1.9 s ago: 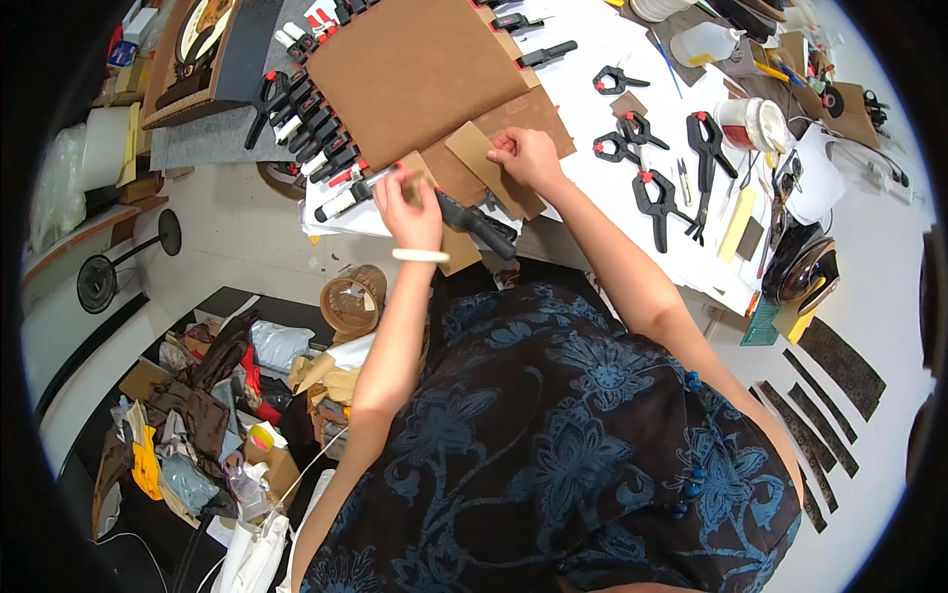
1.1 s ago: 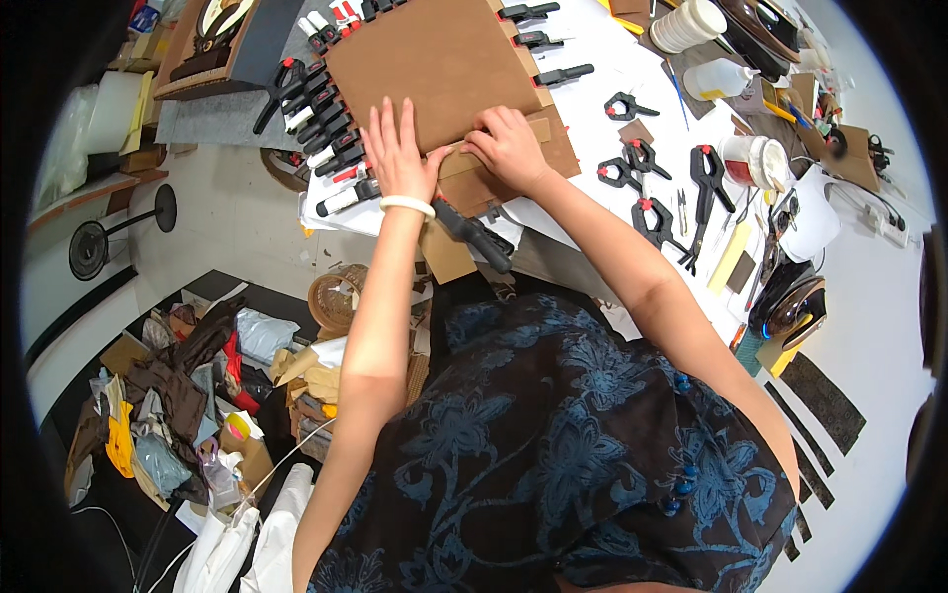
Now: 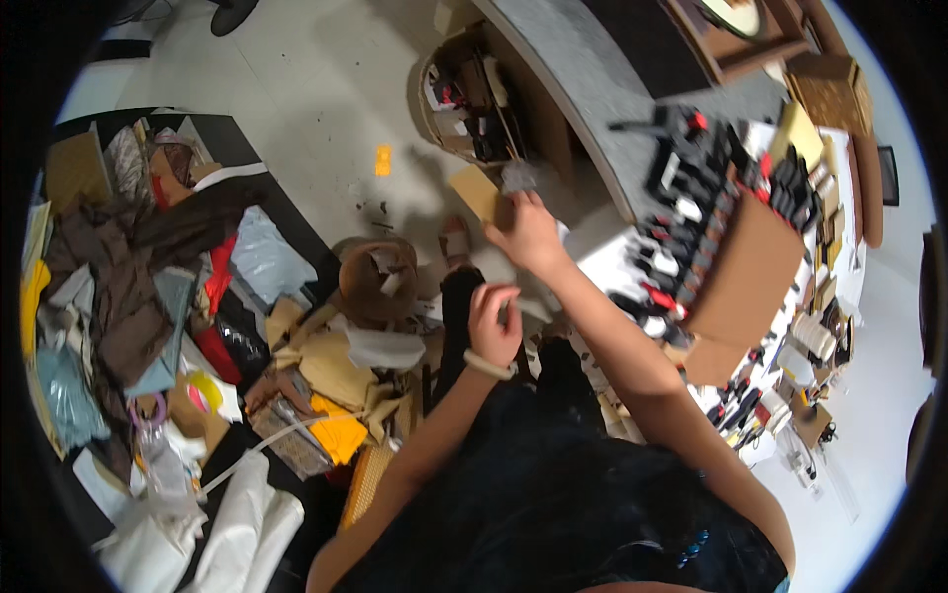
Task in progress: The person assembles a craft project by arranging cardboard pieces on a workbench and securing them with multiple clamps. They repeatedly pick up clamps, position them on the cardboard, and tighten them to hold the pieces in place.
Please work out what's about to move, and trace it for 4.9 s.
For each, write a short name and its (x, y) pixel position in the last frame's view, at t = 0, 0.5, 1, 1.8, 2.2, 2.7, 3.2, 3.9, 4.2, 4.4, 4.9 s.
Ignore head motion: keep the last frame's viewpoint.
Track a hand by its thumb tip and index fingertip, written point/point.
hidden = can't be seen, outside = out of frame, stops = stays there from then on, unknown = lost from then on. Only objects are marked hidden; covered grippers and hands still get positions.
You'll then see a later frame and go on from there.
short narrow cardboard strip: (480, 194) (468, 135) (468, 135) (468, 135) (468, 135) hidden hidden hidden hidden hidden hidden
square stained cardboard sheet: hidden hidden hidden (488, 78) (453, 83) (499, 252) (711, 378) (705, 347) (698, 345) (702, 366) (727, 399)
left hand: (512, 300)/(514, 294) (400, 307)/(398, 306) (403, 301)/(403, 298) (407, 291)/(408, 291) (392, 262)/(390, 258) (426, 258)/(431, 225) (685, 347)/(690, 340) (666, 327)/(672, 320) (618, 344)/(614, 336) (618, 324)/(597, 309) (639, 322)/(622, 312)
right hand: (486, 228)/(513, 199) (474, 97)/(487, 85) (470, 87)/(478, 72) (492, 75)/(503, 67) (477, 83)/(489, 86) (548, 255)/(549, 248) (738, 382)/(738, 378) (732, 348)/(731, 342) (728, 344)/(727, 337) (731, 366)/(730, 366) (638, 396)/(655, 374)

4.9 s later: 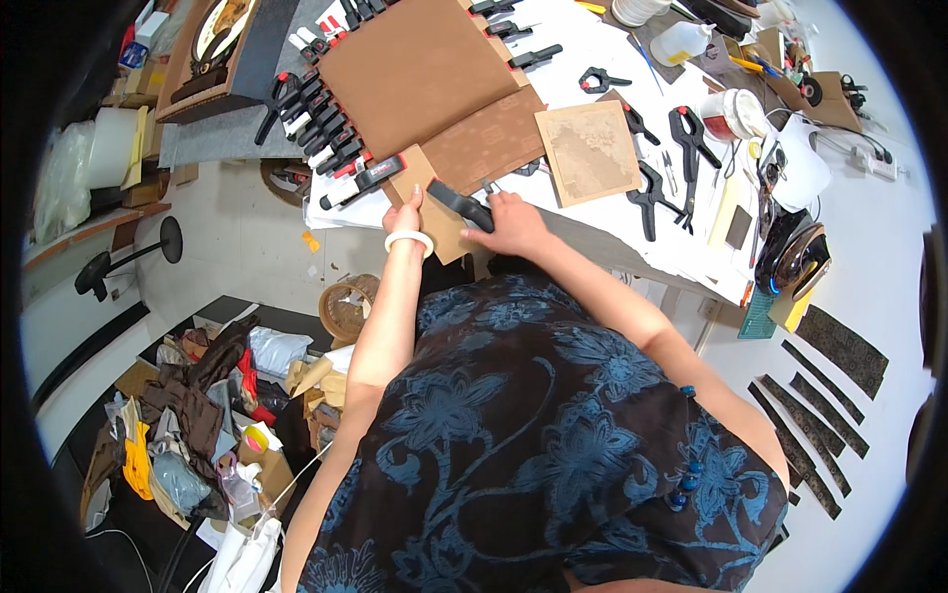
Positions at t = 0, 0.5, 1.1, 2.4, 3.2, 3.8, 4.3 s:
square stained cardboard sheet: (590, 151) (590, 151) (590, 151) (590, 151) (590, 151) (585, 139) (487, 154)
large black spring clamp with red tips: (465, 208) (470, 208) (563, 222) (430, 229) (413, 235) stops
left hand: (418, 186)/(414, 191) (418, 181)/(415, 187) (420, 183)/(413, 188) (439, 177)/(439, 181) (419, 179)/(416, 185) (402, 185)/(388, 183) (409, 124)/(388, 91)
right hand: (465, 236)/(496, 204) (481, 233)/(498, 216) (567, 250)/(580, 227) (414, 242)/(437, 250) (527, 208)/(545, 209) (609, 120)/(625, 115) (504, 124)/(517, 122)

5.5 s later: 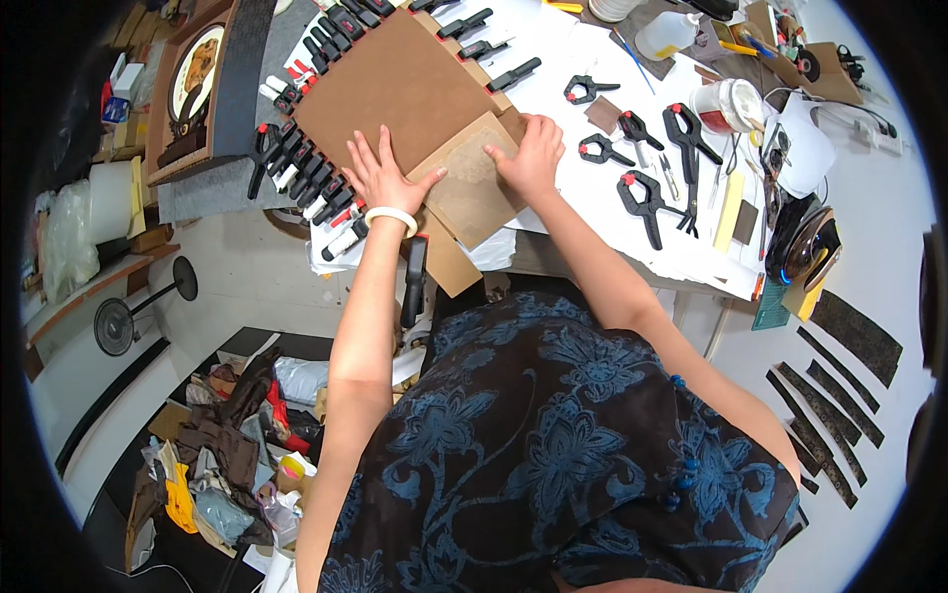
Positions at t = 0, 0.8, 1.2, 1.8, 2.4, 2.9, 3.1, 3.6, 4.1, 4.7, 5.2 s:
left hand: (443, 177)/(384, 127) (441, 176)/(384, 127) (440, 171)/(384, 126) (441, 162)/(432, 111) (438, 191)/(450, 147) (425, 187)/(392, 119) (439, 179)/(396, 112) (435, 176)/(394, 117) stops
right hand: (490, 145)/(528, 117) (477, 128)/(500, 112) (480, 127)/(499, 118) (480, 125)/(497, 119) (478, 136)/(508, 114) (478, 144)/(500, 133) (477, 141)/(499, 130) (477, 142)/(514, 112) (526, 137)/(550, 121) (469, 125)/(506, 109) (477, 128)/(506, 108)

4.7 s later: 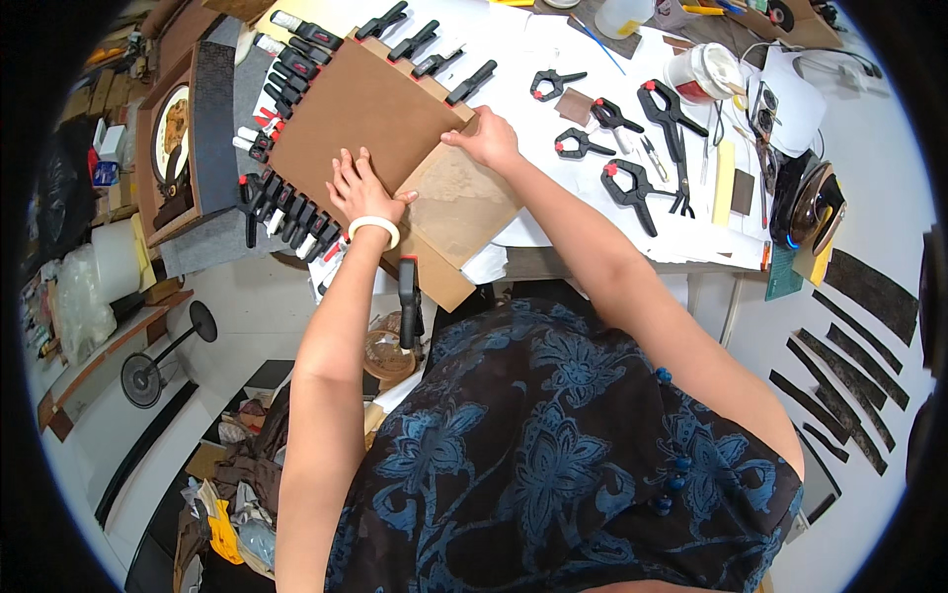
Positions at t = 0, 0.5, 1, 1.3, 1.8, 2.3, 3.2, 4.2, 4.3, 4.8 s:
large black spring clamp with red tips: (665, 113) (665, 113) (665, 113) (665, 113) (662, 108) (573, 108) (473, 120) (485, 105) stops
small black spring clamp with red tips: (612, 114) (612, 114) (612, 114) (612, 114) (612, 114) hidden hidden (561, 180) (556, 185) (515, 179)
right hand: (441, 140)/(476, 116) (449, 142)/(476, 116) (450, 144)/(480, 114) (449, 143)/(476, 117) (655, 128)/(674, 104) (597, 125)/(591, 93) (506, 109)/(502, 101) (569, 192)/(580, 176) (564, 196)/(576, 182) (540, 186)/(545, 177)

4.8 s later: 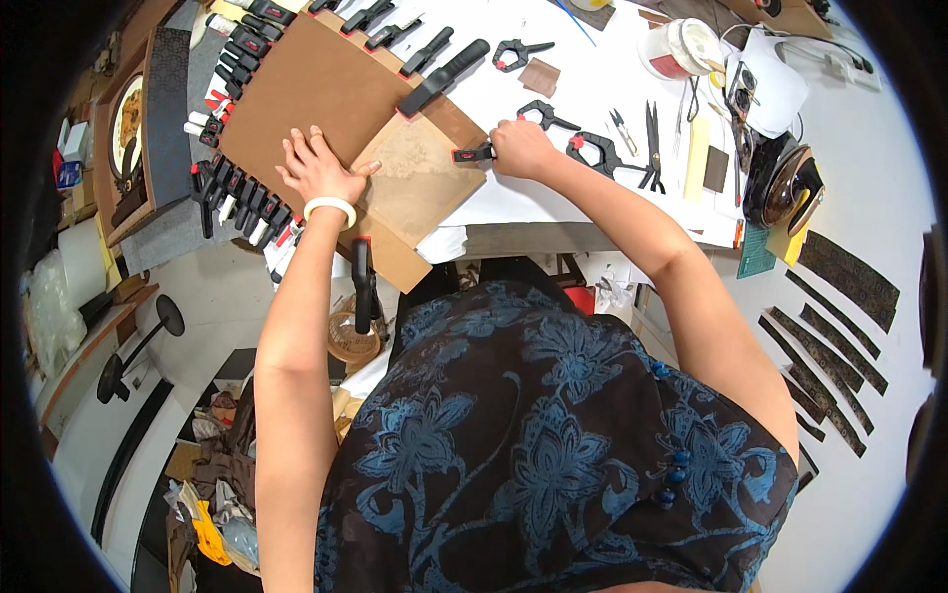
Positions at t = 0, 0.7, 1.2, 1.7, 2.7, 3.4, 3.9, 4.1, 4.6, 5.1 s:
small black spring clamp with red tips: hidden hidden hidden (514, 227) (437, 242) (520, 198) stops
large black spring clamp with red tips: (597, 154) (597, 154) (597, 154) (597, 154) (597, 154) (597, 154) (604, 162) (587, 179) (436, 233) (440, 236)
right hand: (502, 160)/(507, 151) (499, 156)/(503, 145) (489, 172)/(482, 165) (537, 222)/(542, 215) (443, 245)/(457, 256) (512, 213)/(535, 205) (615, 192)/(636, 157) (591, 211)/(607, 184) (440, 261)/(466, 255) (442, 261)/(464, 255)

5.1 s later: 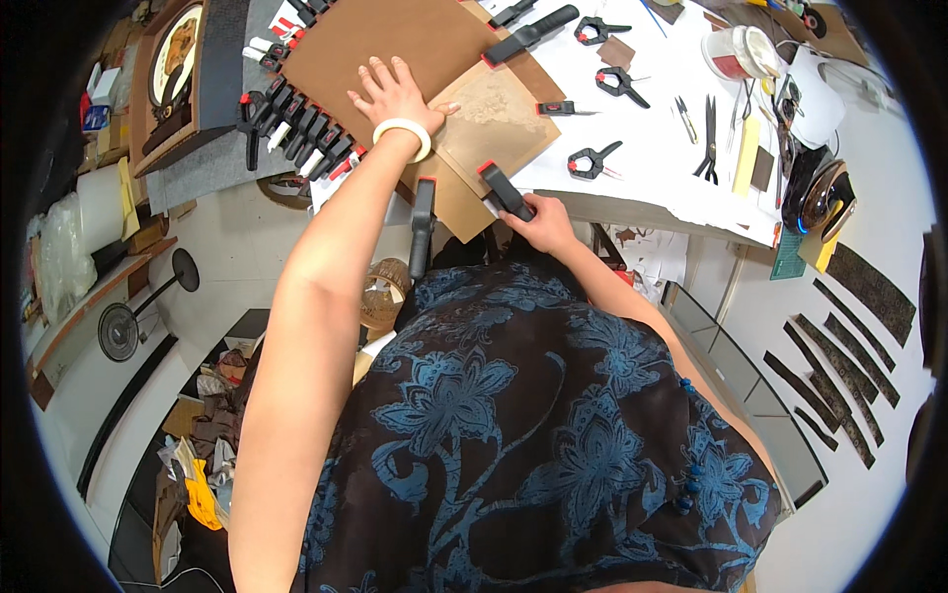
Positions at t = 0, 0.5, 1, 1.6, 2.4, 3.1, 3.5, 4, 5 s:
large black spring clamp with red tips: (505, 191) (494, 197) (494, 199) (491, 198) (488, 177) (497, 197) stops
left hand: (450, 104)/(394, 57) (452, 103)/(395, 55) (407, 130)/(355, 147) (441, 139)/(385, 179) (431, 130)/(370, 176) (420, 132)/(385, 169) (416, 128)/(389, 173) (412, 131)/(382, 183) (416, 126)/(390, 167)
right hand: (503, 218)/(524, 216) (492, 222)/(517, 221) (493, 225)/(512, 222) (490, 222)/(511, 218) (485, 202)/(506, 199) (579, 167)/(583, 165) (534, 99)/(564, 80) (485, 80)/(532, 73) (480, 84)/(536, 61)

